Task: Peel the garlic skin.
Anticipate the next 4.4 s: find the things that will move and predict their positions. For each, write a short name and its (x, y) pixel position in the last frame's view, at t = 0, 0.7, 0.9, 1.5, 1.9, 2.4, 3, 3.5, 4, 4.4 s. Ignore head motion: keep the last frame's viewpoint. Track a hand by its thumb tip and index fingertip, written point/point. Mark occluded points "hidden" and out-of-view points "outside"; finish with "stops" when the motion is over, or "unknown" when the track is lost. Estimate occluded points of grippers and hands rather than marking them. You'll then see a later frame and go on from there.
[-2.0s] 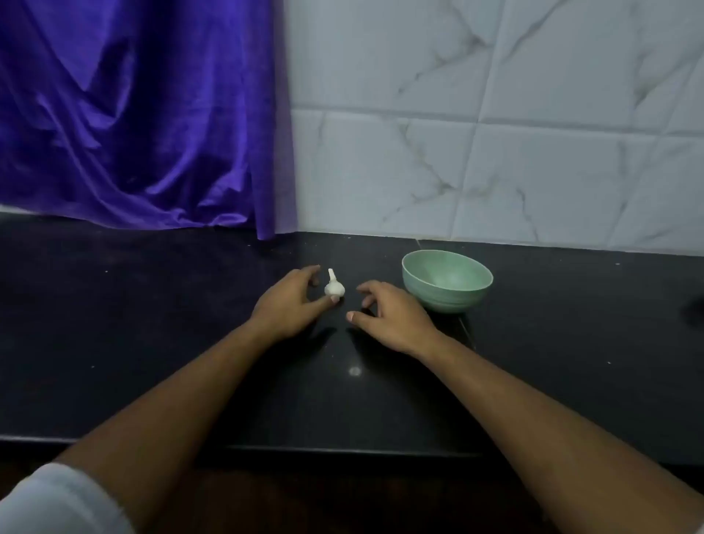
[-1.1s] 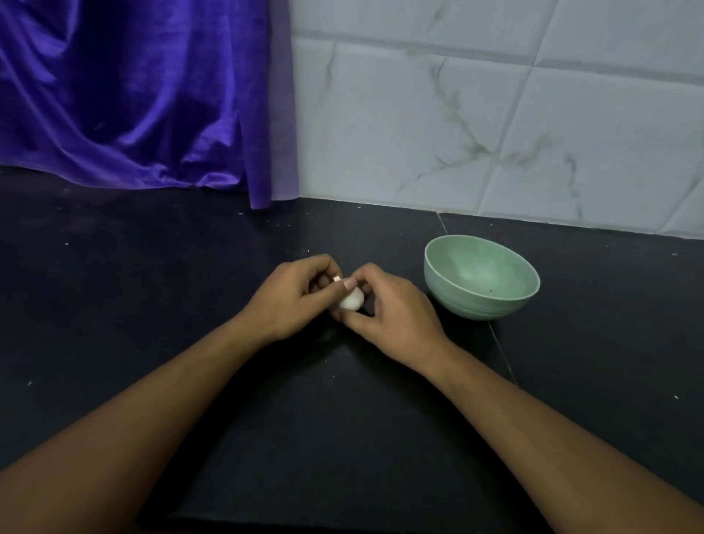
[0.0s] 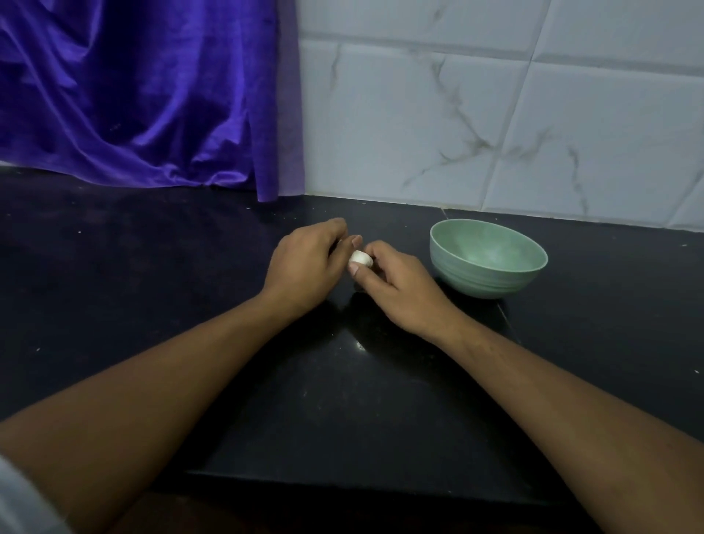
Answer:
left hand: (356, 235)/(337, 255) (352, 225)/(344, 255) (353, 227)/(345, 258) (347, 222)/(348, 248) (327, 220)/(330, 246) (344, 256)/(355, 245) (358, 267)/(361, 245) (353, 272)/(355, 252) (349, 273)/(353, 252) (351, 255)/(359, 249)
right hand: (351, 263)/(360, 270) (346, 264)/(341, 255) (351, 265)/(340, 259) (348, 250)/(337, 265) (349, 259)/(342, 255) (354, 269)/(353, 253) (364, 249)/(358, 252) (361, 265)/(357, 257) (359, 261)/(358, 262) (362, 259)/(361, 240)

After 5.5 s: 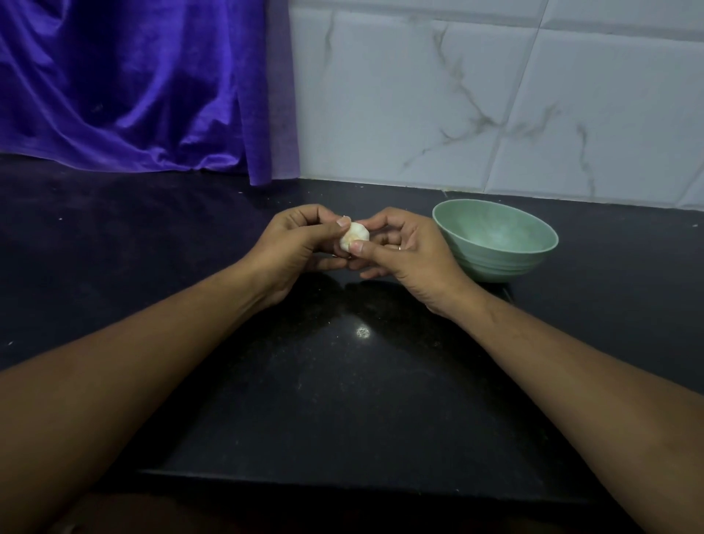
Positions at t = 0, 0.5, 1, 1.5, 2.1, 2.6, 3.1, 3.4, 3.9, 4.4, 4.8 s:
white garlic bulb: (354, 236) (360, 233) (345, 237) (362, 229) (359, 230) (360, 235) (349, 221) (353, 227) (352, 231) (344, 220) (342, 221)
left hand: (349, 222)/(343, 233) (355, 212)/(356, 241) (338, 211)/(351, 241) (355, 224)/(364, 226) (364, 241)/(363, 232) (358, 240)/(361, 234) (347, 221)/(356, 211) (351, 229)/(357, 218) (358, 239)/(358, 226) (347, 227)/(349, 215) (348, 230)/(348, 215)
right hand: (353, 248)/(355, 233) (356, 246)/(365, 230) (343, 250)/(354, 240) (359, 241)/(362, 223) (369, 231)/(368, 234) (371, 231)/(370, 238) (377, 239)/(376, 248) (379, 249)/(380, 235) (366, 248)/(368, 253) (373, 240)/(363, 244) (378, 233)/(366, 229)

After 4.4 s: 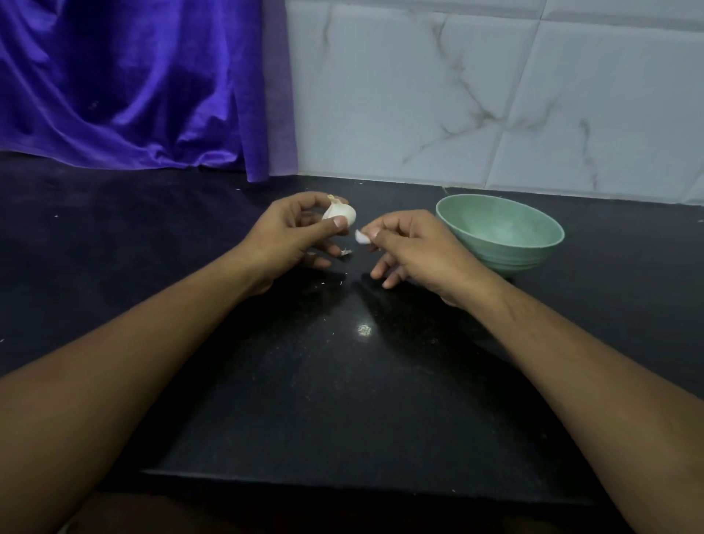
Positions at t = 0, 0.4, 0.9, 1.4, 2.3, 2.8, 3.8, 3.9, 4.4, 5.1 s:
white garlic bulb: (341, 216) (339, 217) (349, 229) (351, 240) (357, 236) (355, 237) (354, 239) (353, 236) (364, 232) (366, 230)
left hand: (344, 223)/(346, 210) (345, 225)/(345, 211) (354, 240)/(345, 226) (356, 252)/(346, 239) (348, 232)/(347, 227) (349, 225)/(345, 231) (349, 226)/(342, 232) (345, 222)/(340, 230) (339, 226)/(348, 229) (336, 230)/(349, 225)
right hand: (371, 235)/(361, 240) (375, 228)/(363, 225) (362, 230)/(359, 221) (367, 241)/(355, 244) (356, 252)/(358, 229) (353, 253)/(356, 232) (350, 251)/(353, 234) (354, 248)/(354, 229) (360, 231)/(360, 218) (370, 233)/(362, 217)

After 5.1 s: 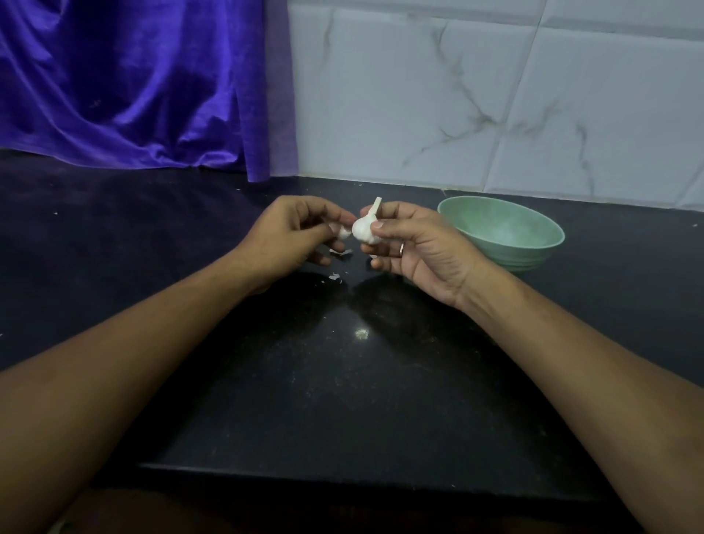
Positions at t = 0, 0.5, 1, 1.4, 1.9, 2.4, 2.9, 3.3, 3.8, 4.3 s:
white garlic bulb: (366, 229) (359, 238) (355, 242) (356, 239) (358, 240) (362, 247) (362, 248) (358, 246) (352, 244) (353, 221)
large forked piece of garlic skin: hidden hidden hidden hidden hidden (336, 265) (329, 277) stops
left hand: (337, 229)/(350, 224) (346, 231)/(347, 227) (337, 235)/(341, 237) (339, 231)/(342, 232) (351, 218)/(339, 221) (357, 232)/(337, 236) (364, 234)/(340, 253) (358, 223)/(340, 253) (357, 212)/(347, 248) (344, 188)/(338, 227)
right hand: (370, 232)/(363, 216) (356, 250)/(360, 232) (351, 257)/(355, 238) (348, 257)/(353, 233) (351, 253)/(354, 229) (348, 264)/(357, 246) (342, 266)/(347, 258) (345, 259)/(346, 258) (339, 250)/(349, 259) (335, 214)/(339, 246)

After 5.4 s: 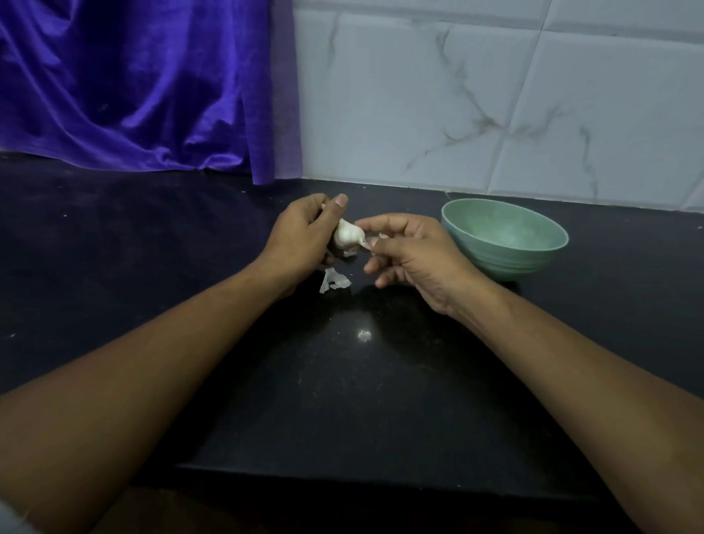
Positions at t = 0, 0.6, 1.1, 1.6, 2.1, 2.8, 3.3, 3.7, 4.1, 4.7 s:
white garlic bulb: (349, 235) (366, 226) (370, 230) (375, 226) (368, 227) (379, 228) (382, 226) (385, 223) (380, 222) (379, 229)
left hand: (344, 197)/(341, 228) (353, 203)/(350, 216) (347, 221)/(357, 225) (363, 208)/(358, 225) (361, 200)/(349, 243) (375, 197)/(374, 244) (387, 202)/(382, 243) (382, 198)/(383, 240) (360, 206)/(358, 232) (365, 251)/(345, 252)
right hand: (367, 243)/(354, 231) (359, 228)/(346, 232) (358, 242)/(360, 229) (359, 228)/(366, 235) (350, 229)/(353, 230) (383, 191)/(374, 240) (379, 198)/(383, 247) (378, 208)/(382, 243) (382, 199)/(366, 214) (375, 217)/(370, 211)

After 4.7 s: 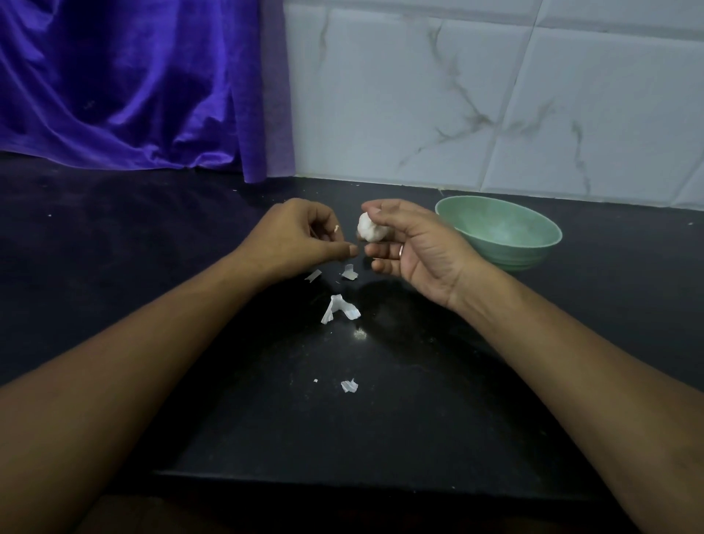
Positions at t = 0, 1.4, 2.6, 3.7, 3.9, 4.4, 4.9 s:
white garlic bulb: (372, 227) (358, 216) (347, 243) (363, 225) (360, 229) stops
left hand: (358, 249)/(338, 250) (356, 225)/(355, 209) (353, 230)/(344, 224) (342, 225)/(348, 219) (345, 217)/(347, 225) (346, 218)/(348, 219) (345, 221)/(345, 228)
right hand: (368, 215)/(363, 208) (365, 227)/(352, 222) (357, 242)/(342, 236) (363, 241)/(362, 217) (358, 244)/(358, 224) (355, 244)/(362, 232) (355, 249)/(361, 237)

